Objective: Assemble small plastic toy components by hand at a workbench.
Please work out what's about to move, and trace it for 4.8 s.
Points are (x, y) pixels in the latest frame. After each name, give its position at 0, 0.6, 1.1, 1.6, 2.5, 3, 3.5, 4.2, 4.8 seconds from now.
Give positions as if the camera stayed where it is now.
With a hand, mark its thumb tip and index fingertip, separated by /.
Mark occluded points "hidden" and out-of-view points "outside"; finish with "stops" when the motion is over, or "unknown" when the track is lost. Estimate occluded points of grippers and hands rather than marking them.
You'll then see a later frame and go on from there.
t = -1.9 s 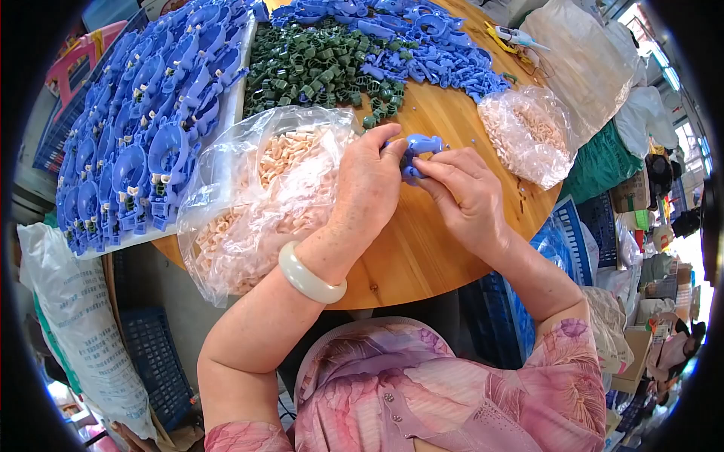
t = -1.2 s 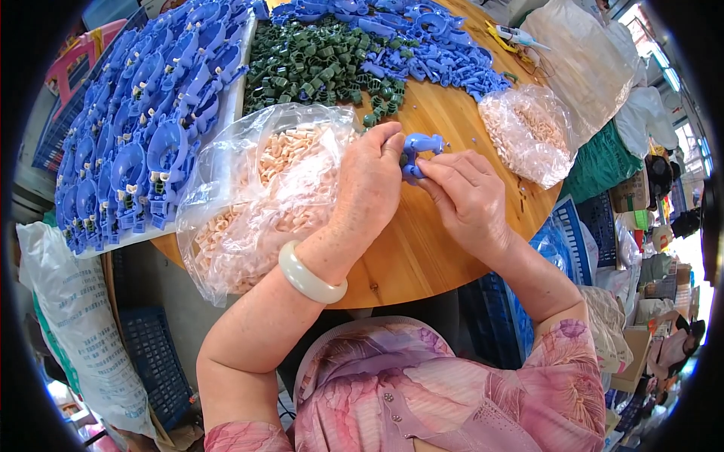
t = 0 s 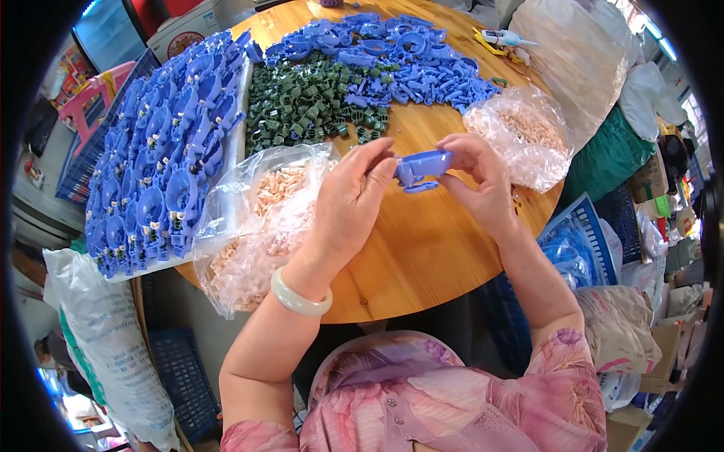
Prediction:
blue ring-shaped toy body: (422, 168) (341, 154) (109, 168) (131, 142) hidden hidden hidden hidden hidden
blue ring-shaped toy body: hidden hidden hidden hidden hidden (364, 54) (429, 149) (371, 101) (329, 94)
left hand: (388, 163)/(389, 144) (324, 185)/(300, 145) (115, 173)/(100, 170) (136, 146)/(117, 147) (359, 107)/(356, 95) (354, 59)/(355, 57) (401, 152)/(429, 121) (350, 105)/(361, 89) (299, 103)/(317, 85)
right hand: (440, 179)/(446, 146) (454, 160)/(449, 133) (450, 161)/(444, 144) (450, 162)/(445, 154) (428, 157)/(424, 154) (421, 158)/(418, 153) (446, 140)/(431, 147) (423, 125)/(402, 151) (370, 169)/(365, 157)

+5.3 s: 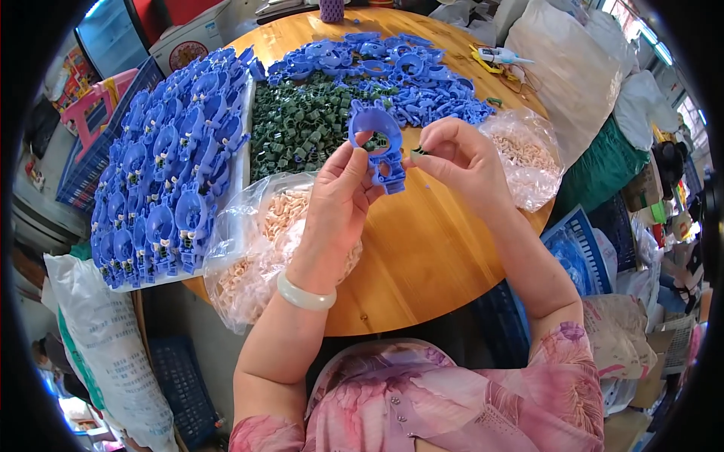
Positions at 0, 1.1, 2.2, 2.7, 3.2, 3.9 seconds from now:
blue ring-shaped toy body: (378, 145) (402, 154) (410, 156) (413, 160) stops
small dark green plastic piece: (417, 151) (410, 181) (413, 189) stops
left hand: (360, 148)/(371, 132) (391, 167)/(389, 134) (394, 169)/(401, 143) (401, 173)/(402, 144) stops
right hand: (418, 159)/(421, 145) (428, 189)/(424, 178) (423, 196)/(419, 183) (422, 198)/(423, 181) (424, 200)/(421, 180) (428, 200)/(432, 193)

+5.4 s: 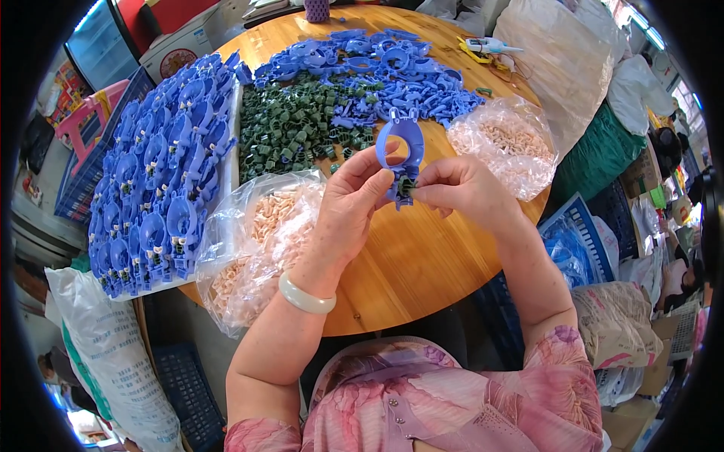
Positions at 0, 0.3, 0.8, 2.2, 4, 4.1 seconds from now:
blue ring-shaped toy body: (400, 157) (400, 157) (394, 153) (420, 159) (402, 159) (402, 160)
left hand: (390, 171)/(394, 146) (388, 171)/(392, 143) (378, 162)/(391, 142) (421, 185)/(432, 187) (381, 166)/(402, 151) (381, 166)/(401, 151)
right hand: (416, 191)/(415, 193) (416, 192)/(423, 194) (414, 174)/(422, 172) (280, 241)/(282, 228) (433, 174)/(432, 168) (429, 175)/(428, 170)

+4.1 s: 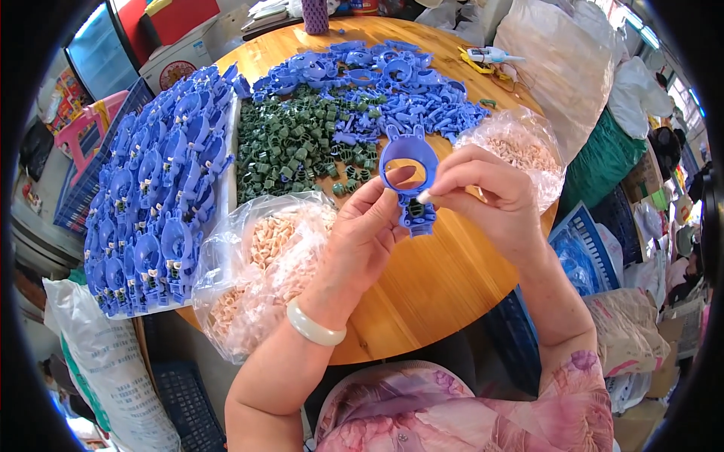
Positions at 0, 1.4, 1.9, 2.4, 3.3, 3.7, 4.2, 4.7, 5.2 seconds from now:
blue ring-shaped toy body: (409, 180) (419, 187) (422, 191) (420, 186) (424, 187) (401, 181) (407, 185) (412, 186) (415, 182)
tiny pale pink peg: (424, 197) (423, 214) (422, 219) (419, 214) (424, 218) (400, 201) (403, 205) (407, 206) (414, 203)
left hand: (388, 187)/(408, 170) (417, 220)/(411, 164) (422, 235)/(407, 165) (420, 228)/(405, 163) (422, 229)/(410, 167) (393, 197)/(397, 167) (397, 196)/(405, 173) (400, 197)/(408, 175) (406, 196)/(411, 167)
right hand: (440, 197)/(439, 191) (441, 219)/(443, 211) (433, 229)/(440, 224) (429, 219)/(435, 218) (438, 222)/(440, 217) (498, 145)/(495, 143) (501, 147)/(497, 145) (515, 144)/(506, 141) (486, 193)/(476, 190)

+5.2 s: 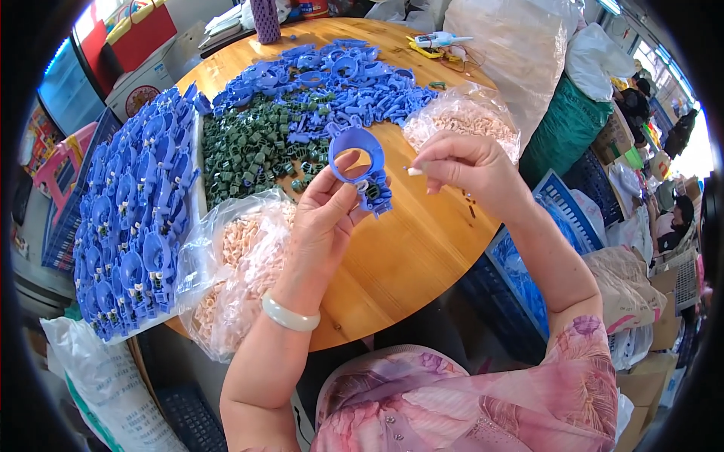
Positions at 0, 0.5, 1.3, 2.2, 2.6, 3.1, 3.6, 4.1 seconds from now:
blue ring-shaped toy body: (361, 167) (374, 173) (381, 177) (398, 191) (390, 176) (395, 190) (393, 195) (349, 187)
small dark green plastic piece: (372, 192) (384, 199) (389, 202) (395, 218) hidden hidden hidden hidden
tiny pale pink peg: (362, 186) (378, 198) (384, 203) (384, 206) hidden hidden hidden hidden
tiny pale pink peg: (414, 172) (390, 182) (394, 184) (408, 207) hidden hidden hidden hidden
left hand: (352, 180)/(356, 154) (373, 202)/(364, 156) (383, 213)/(364, 158) (375, 196)/(396, 173) (416, 244)/(418, 181) (411, 234)/(425, 201) (394, 216)/(396, 183) (335, 180)/(339, 166)
right hand: (428, 166)/(418, 165) (407, 187)/(400, 179) (406, 191)/(408, 187) (396, 151)/(392, 147) (395, 158)/(393, 167) (400, 168)/(397, 192) (396, 164)/(392, 195) (408, 110)/(407, 107)

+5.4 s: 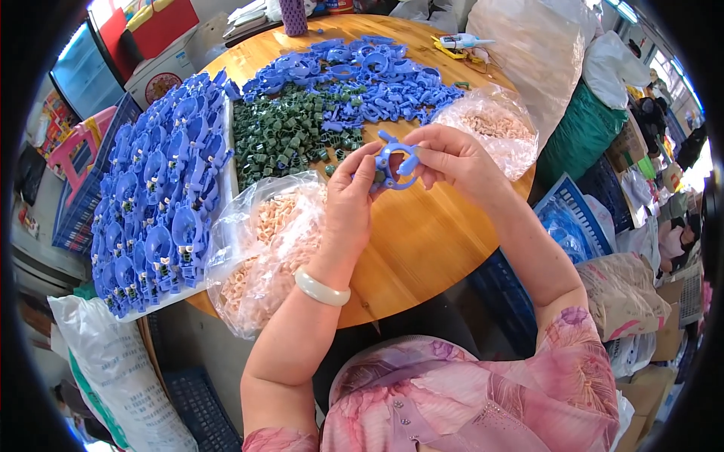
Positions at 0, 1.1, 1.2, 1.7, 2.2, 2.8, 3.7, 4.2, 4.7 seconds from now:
blue ring-shaped toy body: (395, 166) (397, 184) (397, 185) (399, 191) (398, 195) (398, 194) (381, 176) stops
small dark green plastic piece: (379, 177) (377, 183) (377, 186) (380, 189) (380, 191) (381, 191) (363, 178) (368, 179) (370, 180)
small blue toy limb: (388, 139) (387, 162) (387, 165) (389, 170) (388, 175) (392, 176) (378, 155) (382, 156) (384, 158)
small blue toy limb: hidden (386, 136) (386, 136) (386, 136) (386, 136) (386, 136) (397, 130) (389, 181) (389, 182)
left hand: (365, 155)/(380, 145) (366, 161)/(389, 160) (366, 162)/(388, 161) (369, 166)/(390, 169) (370, 168)/(391, 176) (373, 166)/(392, 173) (352, 155)/(370, 157) stops
right hand: (421, 149)/(409, 147) (403, 165)/(394, 155) (405, 167)/(393, 157) (406, 174)/(394, 162) (405, 178)/(394, 167) (404, 181)/(395, 169) (406, 140)/(398, 127) (403, 187)/(385, 173) (399, 187)/(386, 173)

